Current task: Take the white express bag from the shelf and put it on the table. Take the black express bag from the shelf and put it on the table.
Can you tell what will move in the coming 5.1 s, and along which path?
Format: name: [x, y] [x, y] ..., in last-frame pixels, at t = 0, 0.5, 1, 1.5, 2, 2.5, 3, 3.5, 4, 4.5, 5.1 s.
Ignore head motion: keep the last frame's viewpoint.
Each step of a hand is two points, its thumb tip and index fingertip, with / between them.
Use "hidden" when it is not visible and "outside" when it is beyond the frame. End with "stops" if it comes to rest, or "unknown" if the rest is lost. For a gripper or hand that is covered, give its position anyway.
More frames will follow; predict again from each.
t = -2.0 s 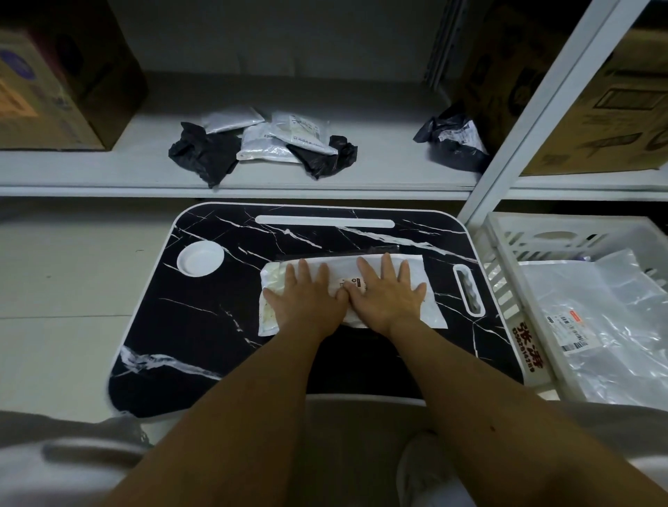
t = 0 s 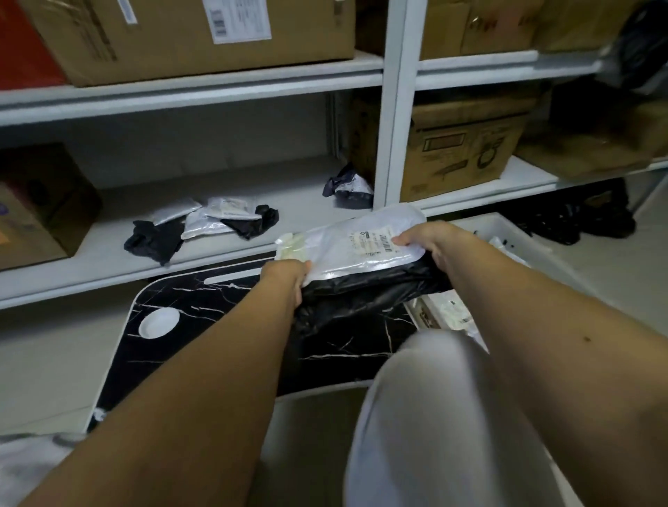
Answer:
stack of large white and black express bags: [357, 263] [499, 274] [552, 365] [559, 368] [534, 380] [540, 379] [536, 370] hidden hidden hidden hidden
black express bag with white label: [350, 188] [350, 188] [350, 188] [350, 188] [350, 188] [350, 188] [350, 188] [350, 188] [350, 188] [347, 189] [312, 240]
right hand: [388, 240]/[406, 246] [540, 259]/[558, 266] [569, 358]/[592, 357] [489, 351]/[540, 341] [482, 368]/[532, 357] [500, 361]/[532, 358] [497, 312]/[506, 312] [351, 244]/[359, 239] [333, 216]/[330, 199] [336, 214]/[342, 197] [306, 286]/[310, 253]

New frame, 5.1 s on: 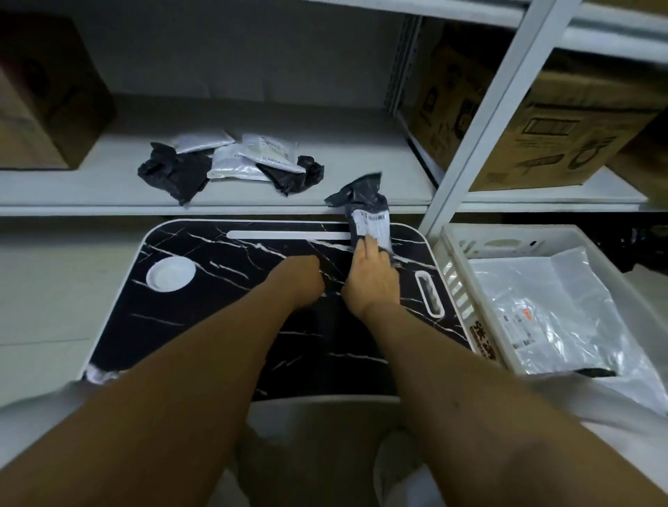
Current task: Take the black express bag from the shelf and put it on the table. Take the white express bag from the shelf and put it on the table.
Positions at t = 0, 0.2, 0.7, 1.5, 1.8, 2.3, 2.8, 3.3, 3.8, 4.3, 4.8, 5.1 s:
black express bag with white label: [365, 214] [342, 257] [297, 296] [302, 301] [296, 302] [297, 303] [300, 302] [303, 306] [302, 313] [303, 321] [301, 301] [297, 304]
left hand: [316, 272]/[313, 274] [305, 286]/[304, 292] [254, 308]/[253, 297] [296, 315]/[289, 310] [308, 325]/[298, 294] [298, 298]/[286, 279] [275, 296]/[240, 274] [302, 310]/[288, 288] [296, 323]/[295, 315] [291, 358]/[270, 328] [290, 319]/[280, 302] [267, 250]/[256, 240]
right hand: [353, 272]/[365, 232] [329, 305]/[332, 280] [300, 328]/[295, 329] [306, 308]/[310, 307] [303, 312]/[303, 286] [300, 288]/[300, 272] [300, 283]/[322, 269] [303, 298]/[301, 285] [304, 330]/[307, 297] [300, 351]/[306, 315] [297, 324]/[300, 293] [300, 250]/[300, 232]

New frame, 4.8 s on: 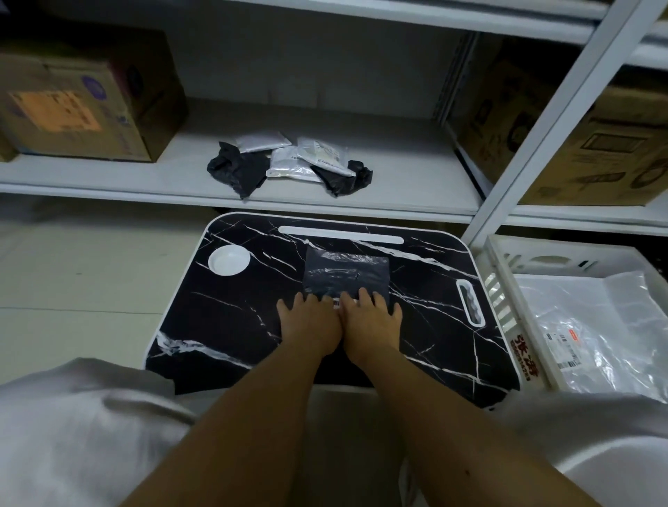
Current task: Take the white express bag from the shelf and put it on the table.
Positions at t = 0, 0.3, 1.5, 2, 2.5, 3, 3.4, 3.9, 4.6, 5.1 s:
white express bag with barcode label: [325, 156] [325, 156] [318, 140] [335, 206] [345, 300] [347, 291] [345, 294] [345, 299] stops
left hand: [336, 310]/[326, 294] [319, 244]/[309, 235] [293, 139]/[294, 138] unknown
right hand: [341, 316]/[345, 288] [349, 247]/[350, 230] [348, 196]/[342, 171] [363, 231]/[366, 216] [370, 312]/[378, 298] [330, 355]/[338, 310] [339, 327]/[338, 322] [344, 304]/[348, 286] [344, 292]/[344, 274] [351, 283]/[358, 279]

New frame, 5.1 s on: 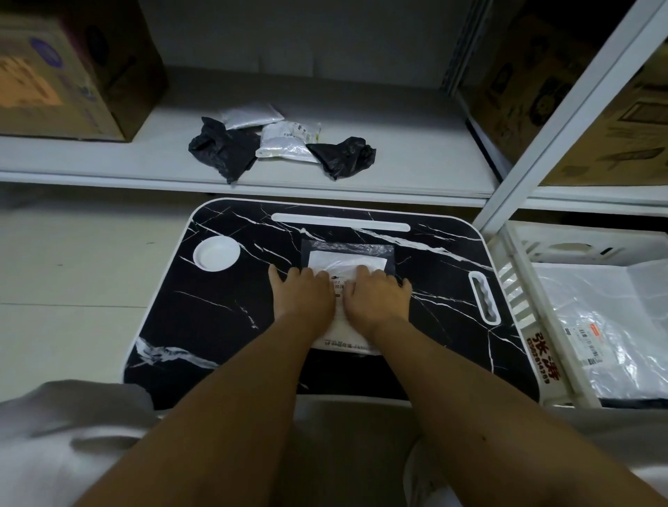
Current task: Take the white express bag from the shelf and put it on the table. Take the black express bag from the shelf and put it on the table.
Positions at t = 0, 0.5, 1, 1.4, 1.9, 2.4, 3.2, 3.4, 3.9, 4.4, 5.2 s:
small black express bag: [343, 157] [343, 157] [343, 157] [346, 154] [345, 185] [350, 283] [350, 293] [348, 294] [346, 297] [353, 303] [360, 300]
left hand: [327, 283]/[320, 281] [304, 222]/[303, 200] [302, 206]/[303, 185] [305, 208]/[306, 187] [307, 228]/[315, 209] [307, 304]/[318, 291] [345, 335]/[342, 291] [345, 340]/[341, 297] [348, 315]/[344, 282] [364, 299]/[345, 264] [371, 318]/[346, 275]
right hand: [352, 279]/[360, 273] [361, 224]/[364, 210] [333, 194]/[325, 177] [338, 198]/[339, 172] [354, 218]/[351, 181] [378, 310]/[366, 284] [347, 339]/[354, 298] [346, 341]/[351, 301] [349, 320]/[349, 292] [394, 267]/[390, 263] [391, 256]/[392, 253]

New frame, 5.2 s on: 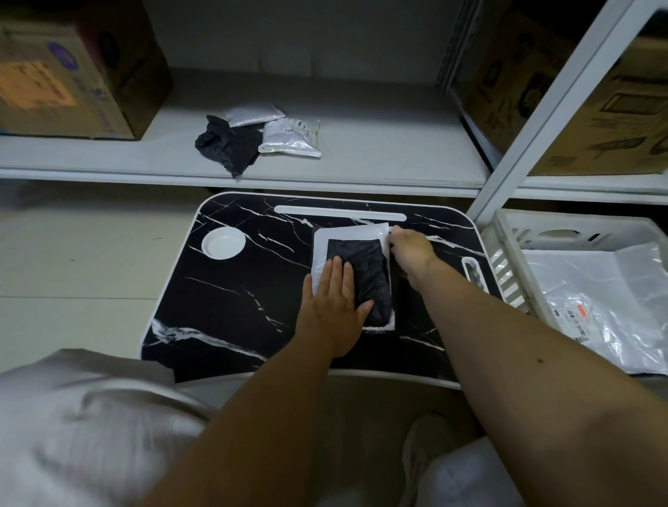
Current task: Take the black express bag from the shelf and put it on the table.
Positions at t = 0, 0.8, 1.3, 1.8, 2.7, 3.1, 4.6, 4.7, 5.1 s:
black express bag with white label: [353, 278] [353, 278] [353, 278] [353, 278] [359, 282] [395, 261] [583, 302] [576, 304] [590, 301]
white express bag with barcode label: [353, 276] [355, 280] [355, 280] [355, 280] [355, 282] [384, 258] [550, 304] [543, 305] [555, 299]
small black express bag: [359, 282] [359, 284] [359, 284] [360, 286] [361, 285] [393, 262] [565, 315] [558, 322] [563, 314]
left hand: [370, 297]/[346, 259] [363, 291]/[350, 251] [350, 269]/[339, 271] [352, 268]/[347, 254] [362, 278]/[331, 289] [395, 266]/[370, 266] unknown
right hand: [387, 241]/[389, 240] [350, 263]/[348, 250] [356, 260]/[360, 272] [359, 261]/[356, 256] [359, 270]/[367, 283] [387, 251]/[396, 258] [569, 307]/[563, 312] [557, 310]/[555, 313] [531, 314]/[540, 288]

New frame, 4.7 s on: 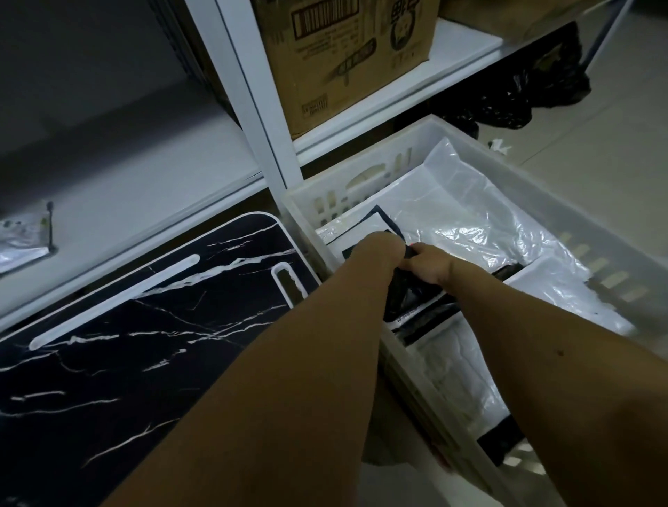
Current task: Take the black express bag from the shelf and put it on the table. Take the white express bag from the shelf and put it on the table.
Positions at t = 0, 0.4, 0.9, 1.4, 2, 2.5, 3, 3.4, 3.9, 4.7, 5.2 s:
small black express bag: [397, 275] [389, 271] [388, 281] stops
small glossy white express bag: [23, 238] [23, 238] [23, 238] [23, 238] [23, 238] [23, 238] [23, 238] [41, 270] [109, 369] [148, 383] [155, 380]
right hand: [392, 262]/[398, 260] [368, 284]/[366, 248] [355, 301]/[362, 258] [385, 253]/[386, 234] [193, 284]/[198, 282] [28, 314]/[41, 289] [47, 279]/[59, 263] [71, 313]/[62, 288] [139, 454]/[133, 418] [119, 463]/[106, 408] [100, 412]/[111, 390]

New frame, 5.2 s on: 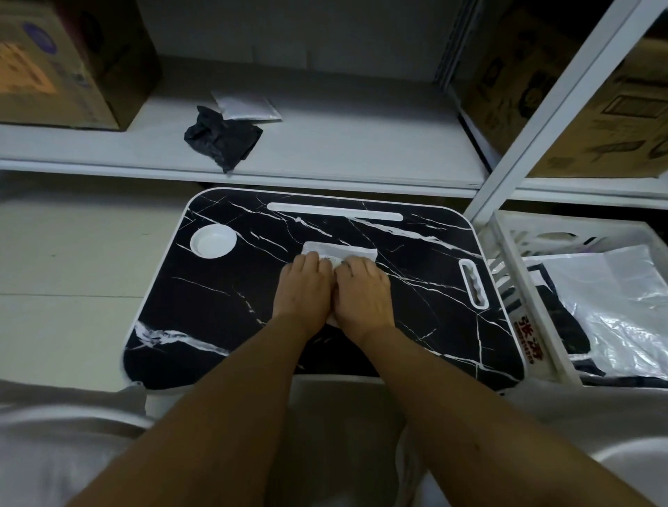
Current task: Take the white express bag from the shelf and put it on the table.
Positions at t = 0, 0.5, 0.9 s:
left hand: [329, 279]/[326, 265] [332, 282]/[332, 259] [336, 266]/[333, 244]
right hand: [334, 279]/[334, 270] [337, 283]/[345, 263] [336, 269]/[335, 249]

